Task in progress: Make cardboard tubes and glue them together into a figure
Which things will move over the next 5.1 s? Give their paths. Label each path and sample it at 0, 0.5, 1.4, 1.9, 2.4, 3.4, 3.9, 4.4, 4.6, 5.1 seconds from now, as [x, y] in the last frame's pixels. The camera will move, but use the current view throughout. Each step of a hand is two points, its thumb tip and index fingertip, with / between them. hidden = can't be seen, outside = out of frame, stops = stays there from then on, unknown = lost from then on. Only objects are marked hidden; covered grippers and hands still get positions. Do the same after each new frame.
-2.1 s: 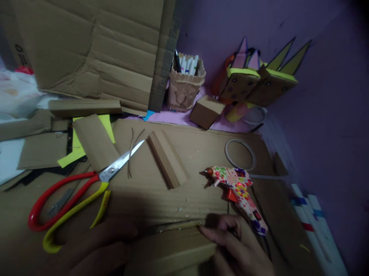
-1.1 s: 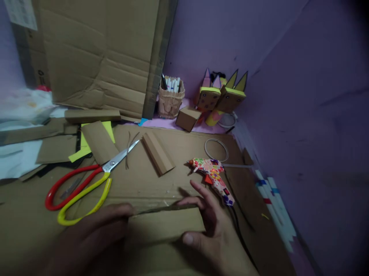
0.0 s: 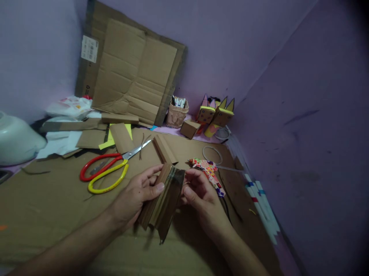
folded brown cardboard tube: [163, 201] [163, 205] [161, 207] [160, 209] [161, 206] [166, 199] [182, 167] [168, 174] [168, 175] [167, 207]
left hand: [169, 183]/[168, 167] [169, 184]/[172, 169] [172, 192]/[175, 175] [171, 195]/[176, 176] [177, 200]/[176, 177] [176, 202]/[179, 173] [158, 185]/[155, 167] [161, 183]/[156, 168] [160, 182]/[156, 168] [156, 210]/[168, 192]
right hand: [185, 189]/[187, 172] [184, 180]/[179, 172] [181, 188]/[184, 188] [179, 189]/[184, 190] [177, 190]/[185, 191] [184, 188]/[187, 190] unknown

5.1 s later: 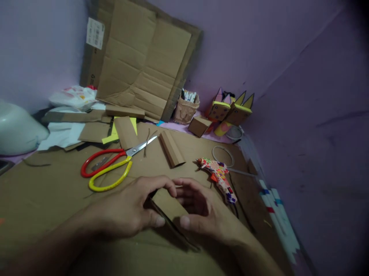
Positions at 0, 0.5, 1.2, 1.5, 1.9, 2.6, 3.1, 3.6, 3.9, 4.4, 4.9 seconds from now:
folded brown cardboard tube: [174, 216] [177, 209] [181, 206] [179, 202] [178, 200] [182, 194] [182, 193] [179, 171] [185, 178] [187, 182] [196, 180]
left hand: [160, 218]/[174, 198] [172, 198]/[166, 179] [171, 191]/[162, 181] [171, 191]/[162, 181] [170, 191]/[163, 182] [172, 196]/[171, 189] [172, 194]/[168, 195] [162, 176]/[148, 172] [169, 181]/[157, 182] [169, 184]/[155, 185] [178, 190]/[166, 193]
right hand: [186, 216]/[176, 183] [179, 211]/[181, 186] [179, 206]/[181, 186] [178, 208]/[180, 187] [169, 225]/[176, 185] [186, 207]/[184, 186] [186, 206]/[183, 186] [198, 190]/[206, 176] [191, 194]/[194, 177] [193, 191]/[192, 181] [200, 193]/[195, 166]

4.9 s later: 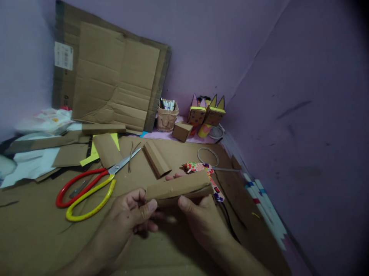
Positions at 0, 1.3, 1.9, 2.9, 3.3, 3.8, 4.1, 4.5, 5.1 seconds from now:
folded brown cardboard tube: [179, 189] [170, 217] [168, 219] [162, 186] [166, 202] [167, 211] [167, 214] [165, 209] [166, 210]
left hand: [162, 202]/[152, 207] [157, 226]/[170, 216] [148, 236]/[166, 221] [163, 183]/[162, 180] [166, 192]/[165, 198] [169, 194]/[166, 203] [167, 194]/[164, 202] [169, 189]/[166, 195] [172, 202]/[169, 193]
right hand: [179, 202]/[177, 174] [181, 223]/[172, 219] [180, 226]/[169, 225] [172, 193]/[161, 189] [171, 188]/[165, 183] [170, 202]/[168, 196] [170, 205]/[166, 198] [169, 203]/[162, 194] [165, 213]/[169, 201]

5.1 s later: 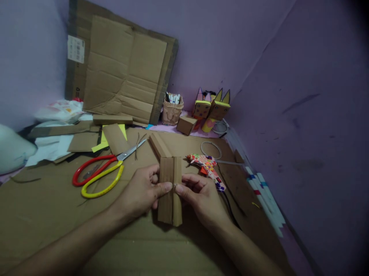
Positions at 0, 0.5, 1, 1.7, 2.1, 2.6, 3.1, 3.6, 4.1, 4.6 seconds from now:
folded brown cardboard tube: [170, 191] [164, 191] [169, 195] [174, 182] [176, 184] [175, 185] [177, 184] [177, 170] [179, 167] [177, 182]
left hand: [176, 184]/[173, 178] [170, 181]/[167, 176] [163, 197]/[165, 205] [160, 180]/[180, 173] [157, 182]/[180, 172] [155, 181]/[179, 172] [160, 181]/[180, 172] [160, 164]/[158, 157] [162, 163]/[157, 165] [172, 183]/[170, 170]
right hand: [170, 192]/[173, 182] [164, 206]/[164, 190] [168, 199]/[166, 200] [194, 198]/[204, 182] [202, 196]/[199, 205] [194, 199]/[191, 202] [198, 203]/[190, 207] [201, 166]/[204, 172] [187, 181]/[204, 151] [178, 189]/[179, 173]

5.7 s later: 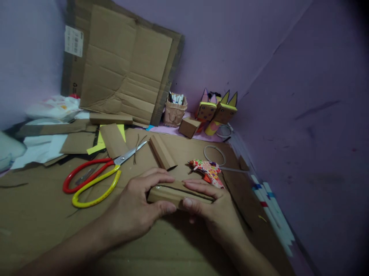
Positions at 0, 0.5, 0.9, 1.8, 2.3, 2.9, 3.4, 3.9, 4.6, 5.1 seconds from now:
folded brown cardboard tube: [180, 196] [181, 198] [182, 197] [165, 188] [176, 199] [182, 188] [181, 183] [177, 192] [180, 194] [175, 195]
left hand: [173, 202]/[175, 182] [179, 210]/[176, 189] [176, 207]/[176, 184] [157, 182]/[160, 186] [157, 207]/[170, 216] [171, 187]/[172, 196] [184, 176]/[187, 143] [176, 183]/[172, 160] [181, 187]/[176, 156] [177, 188]/[176, 177]
right hand: [181, 203]/[182, 187] [183, 200]/[183, 188] [186, 199]/[186, 187] [169, 226]/[179, 208] [188, 207]/[181, 198] [193, 184]/[193, 186] [187, 178]/[187, 150] [179, 182]/[170, 190] [182, 188]/[174, 190] [176, 189]/[171, 190]

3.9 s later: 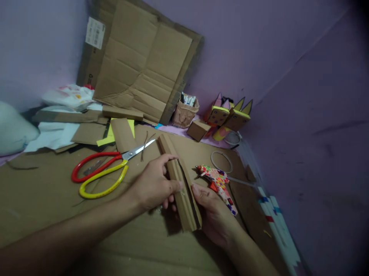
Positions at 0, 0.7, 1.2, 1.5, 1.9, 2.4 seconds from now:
left hand: [184, 185]/[181, 161] [189, 190]/[185, 157] [185, 191]/[184, 179] [182, 190]/[184, 178] [188, 191]/[187, 181] [183, 191]/[186, 182]
right hand: [189, 185]/[177, 191] [192, 191]/[182, 192] [186, 191]/[179, 192] [186, 194]/[182, 196] [188, 191]/[182, 190] [186, 195]/[178, 187]

